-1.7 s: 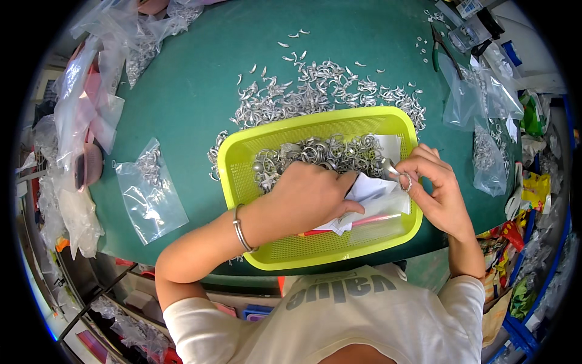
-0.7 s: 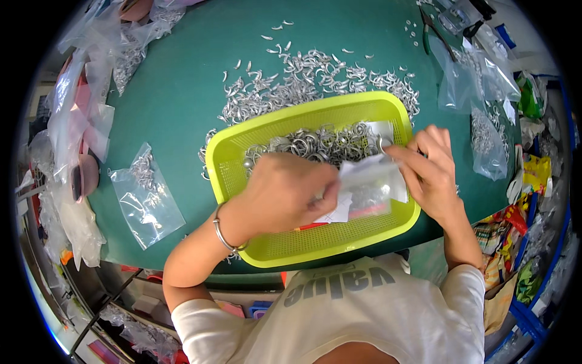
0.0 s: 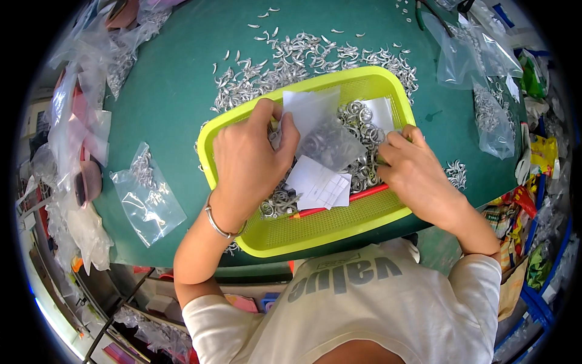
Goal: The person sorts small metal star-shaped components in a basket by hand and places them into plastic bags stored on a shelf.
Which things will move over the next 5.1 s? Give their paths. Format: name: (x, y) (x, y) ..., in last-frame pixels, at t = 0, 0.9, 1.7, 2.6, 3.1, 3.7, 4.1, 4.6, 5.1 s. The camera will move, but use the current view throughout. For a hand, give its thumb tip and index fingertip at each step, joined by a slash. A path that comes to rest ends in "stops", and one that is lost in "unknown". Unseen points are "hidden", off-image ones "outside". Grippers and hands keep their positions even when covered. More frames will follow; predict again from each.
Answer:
small clear plastic bag: (327, 132) (327, 131) (327, 131) (317, 118) (322, 119) (321, 118) (324, 114) (326, 122) (338, 134)
plain white paper slip: (305, 111) (303, 112) (303, 112) (303, 108) (304, 109) (306, 109) (307, 109) (308, 109) (317, 121)
red pencil: (340, 201) (340, 201) (340, 201) (324, 181) (331, 179) (326, 179) (323, 175) (336, 185) (336, 185)
left hand: (287, 120)/(279, 120) (288, 113)/(277, 115) (289, 112)/(278, 115) (290, 110)/(279, 110) stops
right hand: (390, 179)/(392, 177) (391, 160)/(390, 161) (377, 186)/(385, 187) (372, 161)/(373, 154) (371, 161)/(376, 154) (368, 166)/(377, 156) (364, 161)/(372, 148) (387, 157)/(386, 150) (406, 163)/(399, 156)

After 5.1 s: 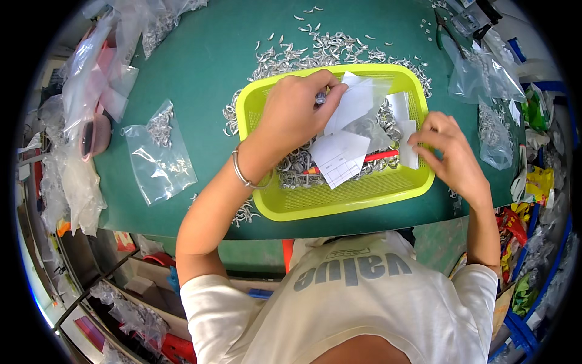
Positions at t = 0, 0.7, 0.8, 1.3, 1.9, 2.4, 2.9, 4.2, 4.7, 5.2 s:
silver metal ring: hidden hidden (385, 160) (387, 146) (396, 60) (397, 14) outside hidden hidden hidden
left hand: (342, 91)/(334, 91) (335, 88)/(325, 86) (335, 84)/(325, 83) (376, 148)/(368, 135) (341, 103)/(336, 99) (324, 109)/(321, 105) (316, 118)/(314, 113) (312, 120)/(310, 117) (312, 121)/(310, 117) (309, 123)/(306, 119)
right hand: (421, 152)/(415, 145) (391, 170)/(389, 164) (390, 168)/(387, 165) (391, 136)/(386, 143) (398, 49)/(390, 64) (399, 13)/(398, 21) outside outside outside outside

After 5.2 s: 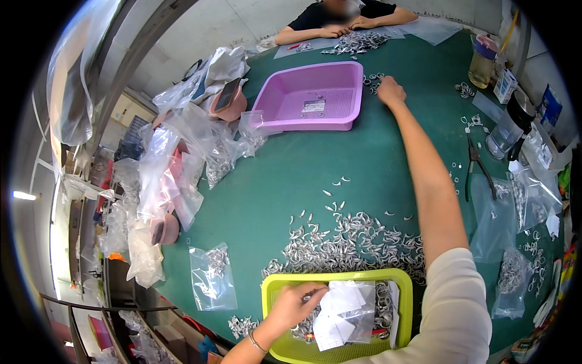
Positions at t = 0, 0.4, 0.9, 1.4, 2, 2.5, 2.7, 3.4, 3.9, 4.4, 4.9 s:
small clear plastic bag: (361, 312) (361, 312) (361, 312) (361, 312) (359, 306) (355, 331) (356, 339) (354, 350) stops
white paper slip with printed grid: (333, 333) (333, 333) (333, 333) (333, 333) (331, 328) (334, 334) (330, 333) (309, 352) (290, 349) stops
plain white paper slip: (344, 299) (344, 299) (344, 299) (347, 297) (333, 309) (333, 309) (340, 300) (331, 339) (315, 338) stops
left hand: (321, 296)/(320, 291) (322, 297)/(322, 291) (327, 293)/(327, 287) (338, 294)/(343, 289) (328, 333)/(325, 302) (332, 328)/(339, 314) (334, 308)/(326, 286) (313, 348)/(318, 342) (330, 320)/(335, 297) (310, 317)/(315, 307) (310, 322)/(316, 314)
right hand: (379, 88)/(378, 80) (407, 74)/(399, 56) (396, 131)/(385, 129) (383, 326)/(374, 316) (367, 314)/(360, 303) (365, 343)/(370, 333) (365, 352)/(368, 331) (362, 324)/(371, 304) (372, 348)/(371, 332) (379, 334)/(368, 325) (381, 309)/(372, 301)

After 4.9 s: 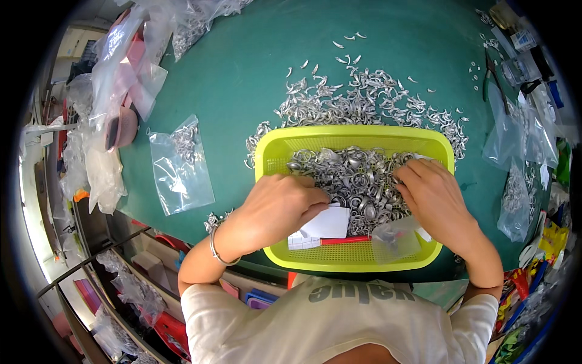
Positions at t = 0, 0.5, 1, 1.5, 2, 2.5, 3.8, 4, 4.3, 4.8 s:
small clear plastic bag: (396, 241) (396, 241) (396, 241) (396, 241) (396, 241) (396, 241) (397, 235) (401, 222) (401, 222) (434, 198)
silver metal ring: hidden hidden hidden hidden hidden hidden (428, 203) (466, 169) hidden hidden
left hand: (321, 205)/(327, 194) (341, 223)/(344, 207) (330, 210)/(334, 194) (308, 203)/(318, 190) (313, 212)/(328, 194) (316, 221)/(336, 207) (329, 224)/(337, 208) (328, 225)/(337, 207) (337, 219)/(348, 203) (324, 218)/(337, 208)
right hand: (407, 190)/(398, 178) (395, 210)/(373, 189) (419, 195)/(412, 170) (406, 210)/(386, 190) (409, 201)/(390, 186) (408, 200)/(398, 194) (432, 199)/(425, 198) (466, 169)/(463, 165) (389, 222)/(389, 197) (381, 227)/(374, 214)

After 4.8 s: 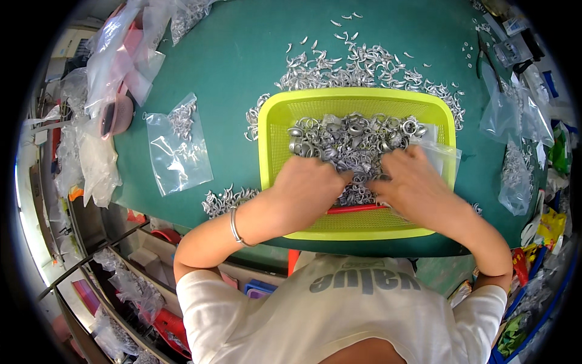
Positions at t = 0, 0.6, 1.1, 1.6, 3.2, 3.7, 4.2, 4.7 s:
small clear plastic bag: (436, 164) (433, 180) (418, 191) stops
left hand: (327, 188)/(340, 178) (322, 173)/(327, 164) (333, 192)/(338, 185) (319, 172)/(321, 146) (329, 200)/(327, 175) (317, 194)/(316, 160) (320, 182)/(315, 176) (342, 191)/(341, 180)
right hand: (386, 196)/(378, 182) (401, 176)/(380, 161) (402, 145)/(402, 135) (395, 149)/(401, 147) (407, 141)/(414, 143) (379, 178)/(384, 176) (389, 177)/(394, 177) (383, 153)/(388, 152)

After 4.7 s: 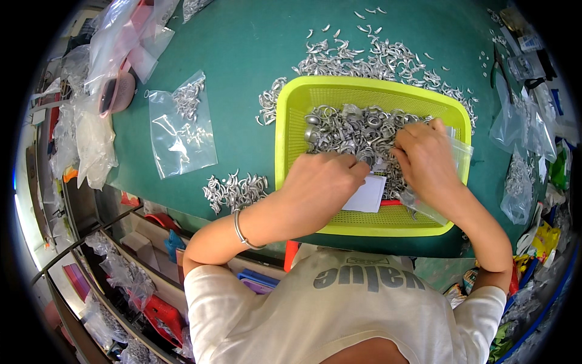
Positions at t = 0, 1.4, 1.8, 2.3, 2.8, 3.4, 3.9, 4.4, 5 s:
white paper slip with printed grid: hidden (344, 189) (355, 181) (388, 140) (370, 138) (370, 138) (370, 138) (355, 134) (362, 135)
plain white paper slip: (366, 194) (393, 161) (385, 163) (425, 130) stops
left hand: (356, 185)/(355, 174) (376, 163)/(368, 152) (337, 184)/(326, 170) (377, 142)/(372, 126) (332, 168)/(332, 152) (313, 176)/(325, 166) (317, 168)/(327, 159) (320, 199)/(332, 186) (324, 176)/(330, 157)
right hand: (398, 150)/(403, 149) (428, 136)/(428, 130) (407, 171)/(396, 163) (432, 158)/(417, 143) (411, 184)/(392, 175) (413, 176)/(398, 165) (397, 186)/(379, 180) (385, 170)/(367, 150) (370, 150)/(363, 117)

